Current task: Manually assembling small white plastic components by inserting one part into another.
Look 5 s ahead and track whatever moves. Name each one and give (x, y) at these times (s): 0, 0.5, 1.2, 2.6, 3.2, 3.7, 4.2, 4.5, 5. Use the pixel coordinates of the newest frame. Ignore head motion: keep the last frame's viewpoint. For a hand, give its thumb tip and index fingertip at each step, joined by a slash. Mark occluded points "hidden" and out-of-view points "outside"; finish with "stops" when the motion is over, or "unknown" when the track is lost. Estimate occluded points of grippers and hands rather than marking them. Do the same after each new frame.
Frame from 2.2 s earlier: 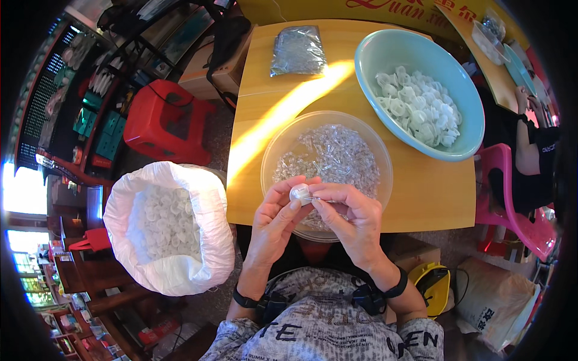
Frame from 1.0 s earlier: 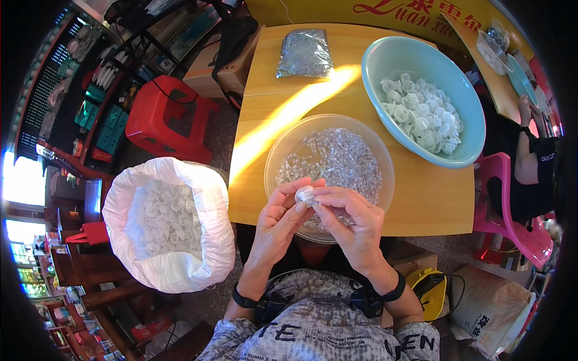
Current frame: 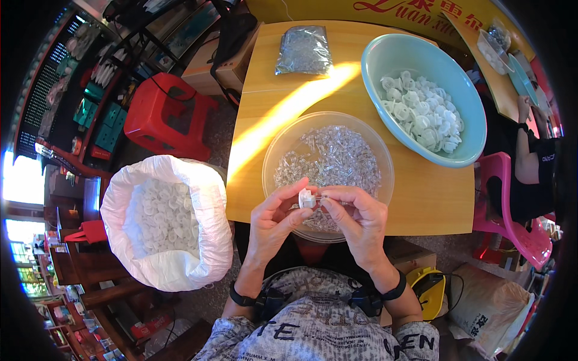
white plastic cap: (306, 199) (309, 200) (307, 202) (315, 214) hidden hidden hidden hidden hidden
white plastic cap: hidden hidden hidden hidden hidden (193, 213) (251, 247) (300, 205) (302, 202)
small clear LED with wire legs: hidden hidden hidden hidden hidden hidden hidden (351, 177) (328, 195)
left hand: (308, 213)/(304, 180) (309, 215)/(306, 184) (307, 216)/(306, 183) (320, 229)/(316, 195) (191, 220)/(179, 203) (205, 214)/(201, 203) (264, 248)/(255, 229) (313, 211)/(313, 194) (320, 203)/(320, 190)
right hand: (327, 204)/(326, 195) (330, 202)/(327, 195) (327, 206)/(326, 200) (328, 217)/(327, 209) (449, 104)/(451, 98) (335, 176)/(336, 172) (331, 176)/(332, 174) (344, 177)/(345, 174) (337, 201)/(338, 195)

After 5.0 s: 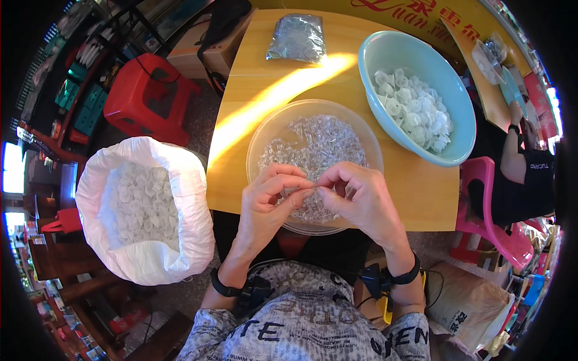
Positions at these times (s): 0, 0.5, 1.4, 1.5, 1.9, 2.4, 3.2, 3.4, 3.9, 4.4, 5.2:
white plastic cap: (289, 191) (293, 189) (299, 182) (299, 182) (295, 173) (290, 171) (292, 172) (292, 173) (292, 174) stops
small clear LED with wire legs: (317, 186) (315, 186) (313, 182) (315, 181) (309, 177) (301, 175) (304, 177) stops
left hand: (307, 194)/(308, 180) (308, 193)/(310, 182) (306, 194)/(304, 164) (301, 190)/(299, 163) (292, 181)/(296, 164) (285, 177)/(290, 155) (289, 179)/(292, 156) (288, 179)/(292, 155) (289, 180)/(291, 156) (290, 181)/(292, 156) (291, 188)/(293, 158)
right hand: (326, 193)/(327, 186) (320, 194)/(319, 185) (317, 189)/(315, 183) (321, 184)/(317, 179) (318, 182)/(313, 173) (307, 182)/(307, 173) (308, 184)/(309, 174) (308, 185)/(309, 175) stops

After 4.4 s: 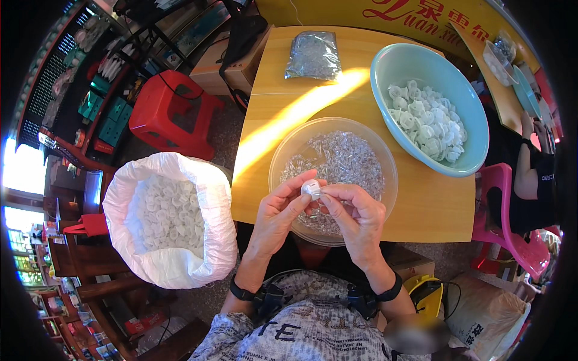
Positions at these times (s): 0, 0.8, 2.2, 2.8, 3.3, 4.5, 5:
white plastic cap: (311, 190) (310, 192) (319, 205) (323, 222) hidden hidden hidden
small clear LED with wire legs: (322, 194) (321, 195) (327, 205) hidden hidden hidden hidden
left hand: (308, 195)/(310, 172) (309, 201)/(311, 173) (318, 219)/(317, 187) (321, 236)/(322, 204) (176, 227)/(167, 209) (199, 209)/(194, 196) (215, 204)/(217, 193)
right hand: (326, 200)/(327, 192) (326, 202)/(328, 193) (333, 209)/(332, 203) (337, 224)/(335, 217) (451, 135)/(454, 134) (331, 205)/(329, 199) (333, 201)/(334, 197)

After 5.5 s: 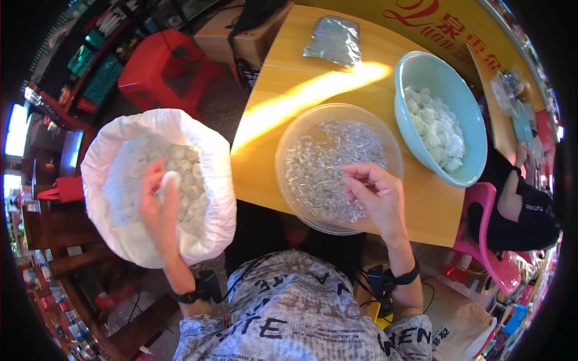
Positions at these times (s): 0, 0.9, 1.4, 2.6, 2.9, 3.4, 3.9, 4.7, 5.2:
white plastic cap: (171, 180) (306, 195) hidden (330, 184) (331, 188) (334, 186) (329, 181) (327, 175) (326, 175)
small clear LED with wire legs: (344, 176) (340, 190) (346, 181) (350, 189) (352, 191) (348, 188) (344, 185) stops
left hand: (175, 182)/(168, 173) (331, 192)/(328, 187) (327, 178)/(333, 173) (330, 198)/(333, 167) (327, 191)/(329, 164) (329, 191)/(330, 168) (321, 183)/(328, 163) (320, 182)/(328, 157) (319, 183)/(327, 158)
right hand: (348, 182)/(348, 177) (349, 194)/(346, 188) (354, 186)/(352, 181) (355, 193)/(352, 187) (357, 197)/(357, 189) (355, 191)/(350, 186) (353, 189)/(350, 185) (349, 189)/(349, 178) (347, 189)/(346, 178)

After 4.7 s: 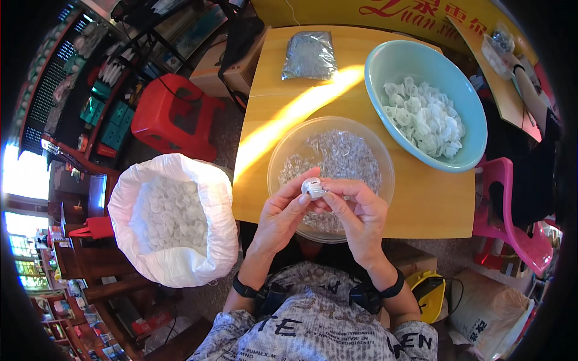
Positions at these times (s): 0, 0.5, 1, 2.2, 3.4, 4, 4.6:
white plastic cap: (312, 188) (312, 188) (312, 190) (312, 191) (312, 195) (324, 200) (333, 201)
small clear LED with wire legs: (324, 192) (324, 193) (325, 193) (324, 195) (326, 195) (334, 201) (342, 200)
left hand: (305, 196)/(312, 171) (305, 197)/(312, 172) (306, 200)/(313, 172) (305, 199)/(313, 175) (309, 208)/(312, 177) (324, 214)/(323, 180) (332, 216)/(333, 183)
right hand: (330, 198)/(327, 187) (329, 198)/(327, 188) (330, 199)/(329, 190) (329, 200)/(328, 192) (329, 201)/(330, 194) (337, 206)/(335, 199) (348, 204)/(346, 198)

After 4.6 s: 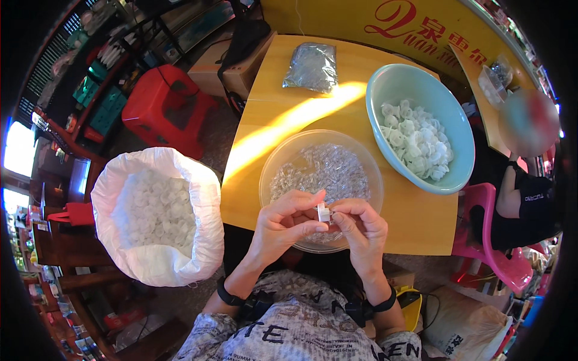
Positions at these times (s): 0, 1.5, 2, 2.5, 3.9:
white plastic cap: hidden hidden (206, 227) (175, 212) (300, 213)
left hand: (321, 227)/(325, 196) (202, 226)/(192, 197) (211, 238)/(212, 217) (174, 223)/(168, 205) (311, 219)/(313, 207)
right hand: (337, 217)/(337, 211) (322, 197)/(322, 191) (327, 195)/(328, 192) (314, 206)/(313, 198) (331, 208)/(328, 205)

